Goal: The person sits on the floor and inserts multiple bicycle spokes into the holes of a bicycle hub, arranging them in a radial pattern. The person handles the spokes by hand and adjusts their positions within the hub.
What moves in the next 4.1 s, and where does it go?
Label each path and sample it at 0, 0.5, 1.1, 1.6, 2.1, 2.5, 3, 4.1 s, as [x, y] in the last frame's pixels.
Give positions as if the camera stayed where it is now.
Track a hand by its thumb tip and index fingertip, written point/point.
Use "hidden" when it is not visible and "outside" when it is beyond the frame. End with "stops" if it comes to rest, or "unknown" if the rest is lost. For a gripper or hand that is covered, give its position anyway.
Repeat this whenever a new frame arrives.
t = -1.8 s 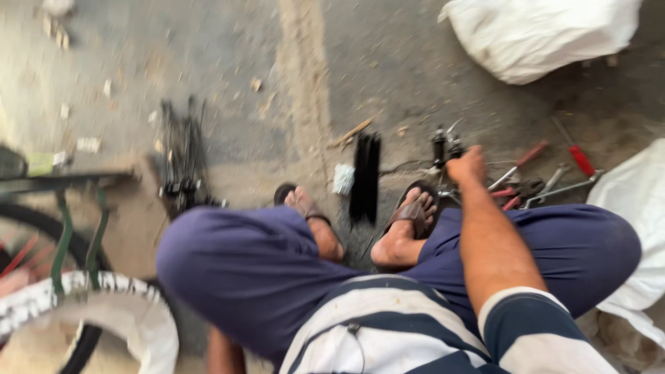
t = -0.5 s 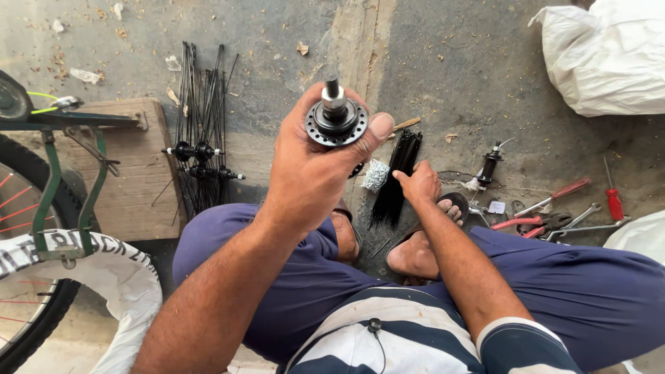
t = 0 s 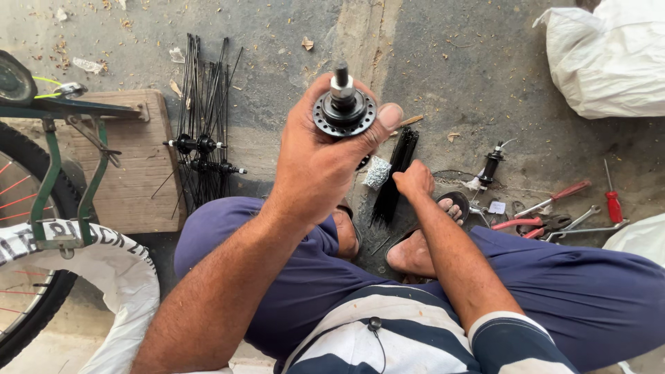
black bicycle hub: [344, 113] [347, 104] [351, 101] [357, 100] [360, 101] [382, 113] [431, 200] [393, 134]
bunch of black spokes: [403, 171] [425, 179] [451, 168] [472, 157] [482, 169] [475, 156] [528, 137] [555, 212]
left hand: [395, 117]/[372, 109] [396, 107]/[373, 101] [401, 105]/[375, 96] [406, 109]/[382, 92] [409, 109]/[381, 94] [433, 135]/[403, 87] [436, 228]/[466, 193] [444, 101]/[439, 96]
right hand: [392, 169]/[409, 162] [408, 170]/[408, 166] [438, 155]/[438, 149] [464, 145]/[463, 137] [493, 126]/[474, 137] [465, 136]/[455, 135] [502, 137]/[482, 138] [544, 212]/[529, 196]

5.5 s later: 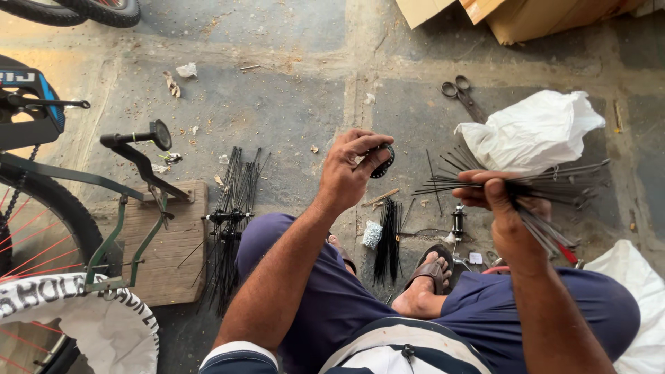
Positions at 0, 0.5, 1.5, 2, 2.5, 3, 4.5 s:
bunch of black spokes: [509, 187] [507, 150] [412, 150] [438, 192] [445, 199] [455, 166] [430, 148]
left hand: [388, 154]/[390, 142] [395, 160]/[399, 150] [393, 157]/[399, 146] [373, 145]/[380, 135] [373, 147]/[380, 136] [371, 146]/[378, 135] [375, 148]/[384, 138]
right hand: [492, 182]/[476, 178] [485, 139]/[468, 141] [401, 144]/[407, 152] [421, 187]/[415, 194] [428, 191]/[420, 196] [439, 157]/[426, 160] [408, 142]/[400, 138]

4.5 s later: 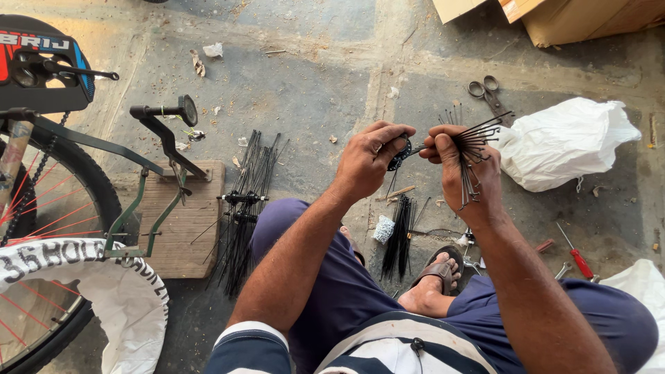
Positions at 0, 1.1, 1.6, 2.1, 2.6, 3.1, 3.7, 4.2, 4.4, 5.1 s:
bunch of black spokes: [460, 145] [462, 141] [441, 157] [475, 132] [463, 138] [464, 146] [466, 145] [486, 131] [480, 133] [476, 137]
right hand: [439, 138]/[431, 133] [442, 134]/[434, 127] [436, 142]/[430, 134] [461, 123]/[447, 129] [441, 132]/[434, 133] [449, 139]/[442, 131] [448, 139]/[440, 130] [472, 125]/[462, 117] [462, 127]/[453, 119] [455, 131]/[446, 124]

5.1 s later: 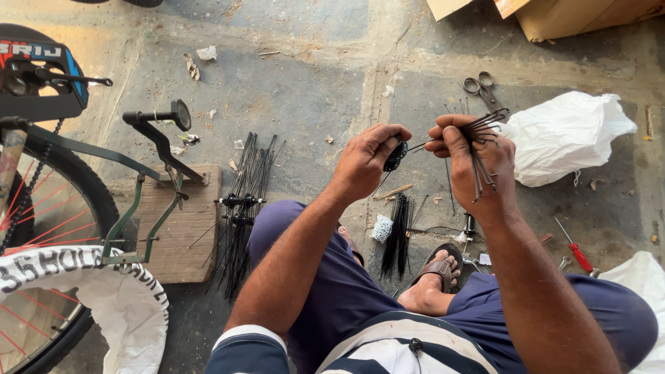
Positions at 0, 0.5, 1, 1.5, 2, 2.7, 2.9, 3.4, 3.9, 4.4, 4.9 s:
bunch of black spokes: [469, 135] [486, 131] [492, 127] [457, 146] [500, 141] [507, 155] [502, 152] [487, 145] [473, 138] [475, 147] [509, 117]
right hand: [447, 129]/[438, 122] [467, 124]/[456, 118] [473, 117]/[462, 110] [445, 137]/[436, 127] [484, 130]/[475, 129] [494, 144]/[482, 149] [486, 141]/[475, 144] [464, 143]/[453, 139] [453, 132]/[444, 135] [454, 132]/[447, 135] [493, 105]/[478, 111]

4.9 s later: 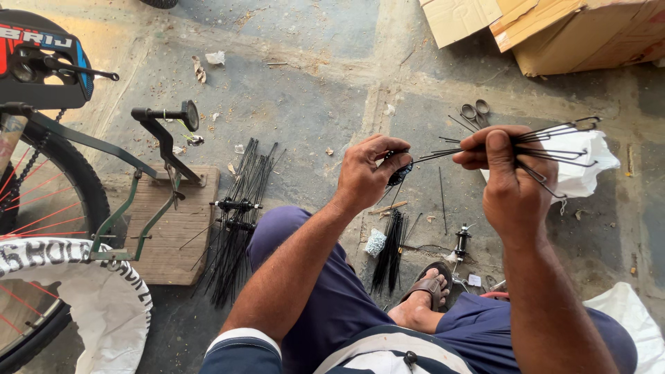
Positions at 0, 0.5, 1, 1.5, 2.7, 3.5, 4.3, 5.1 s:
bunch of black spokes: [511, 145] [449, 147] [506, 116] [441, 136] [526, 117] [500, 125] [493, 140] [506, 120]
right hand: [497, 133]/[482, 138] [445, 138]/[436, 136] [487, 109]/[477, 107] [449, 126]/[439, 125] [500, 108]/[485, 119] [473, 119]/[461, 128] [476, 134]/[467, 129] [482, 115]/[475, 121]

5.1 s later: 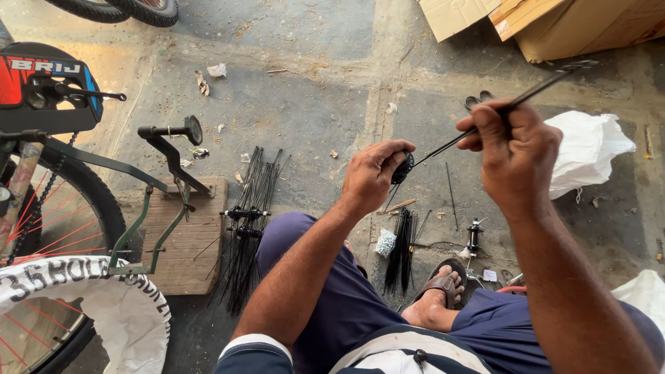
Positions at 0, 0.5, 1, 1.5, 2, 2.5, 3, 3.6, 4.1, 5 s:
black bicycle hub: [401, 167] [403, 169] [404, 168] [405, 169] [406, 170] [405, 173] [406, 171] [405, 173] [412, 178] [432, 170]
bunch of black spokes: [505, 110] [487, 112] [504, 103] [457, 130] [492, 121] [430, 157] [496, 127] [439, 154] [463, 162] [454, 161]
left hand: [404, 154]/[411, 148] [406, 155]/[413, 147] [406, 155]/[414, 149] [405, 155]/[414, 149] [405, 155]/[415, 150] [405, 156]/[417, 154] [405, 156]/[416, 154] [406, 157]/[417, 154] [421, 167]/[425, 158] [407, 155]/[421, 138]
right hand: [480, 108]/[474, 114] [462, 109]/[460, 116] [483, 100]/[474, 106] [443, 134]/[442, 135] [472, 119]/[463, 122] [429, 157]/[430, 153] [474, 127]/[464, 129] [444, 152]/[435, 142] [441, 176]/[436, 165] [454, 157]/[444, 150]

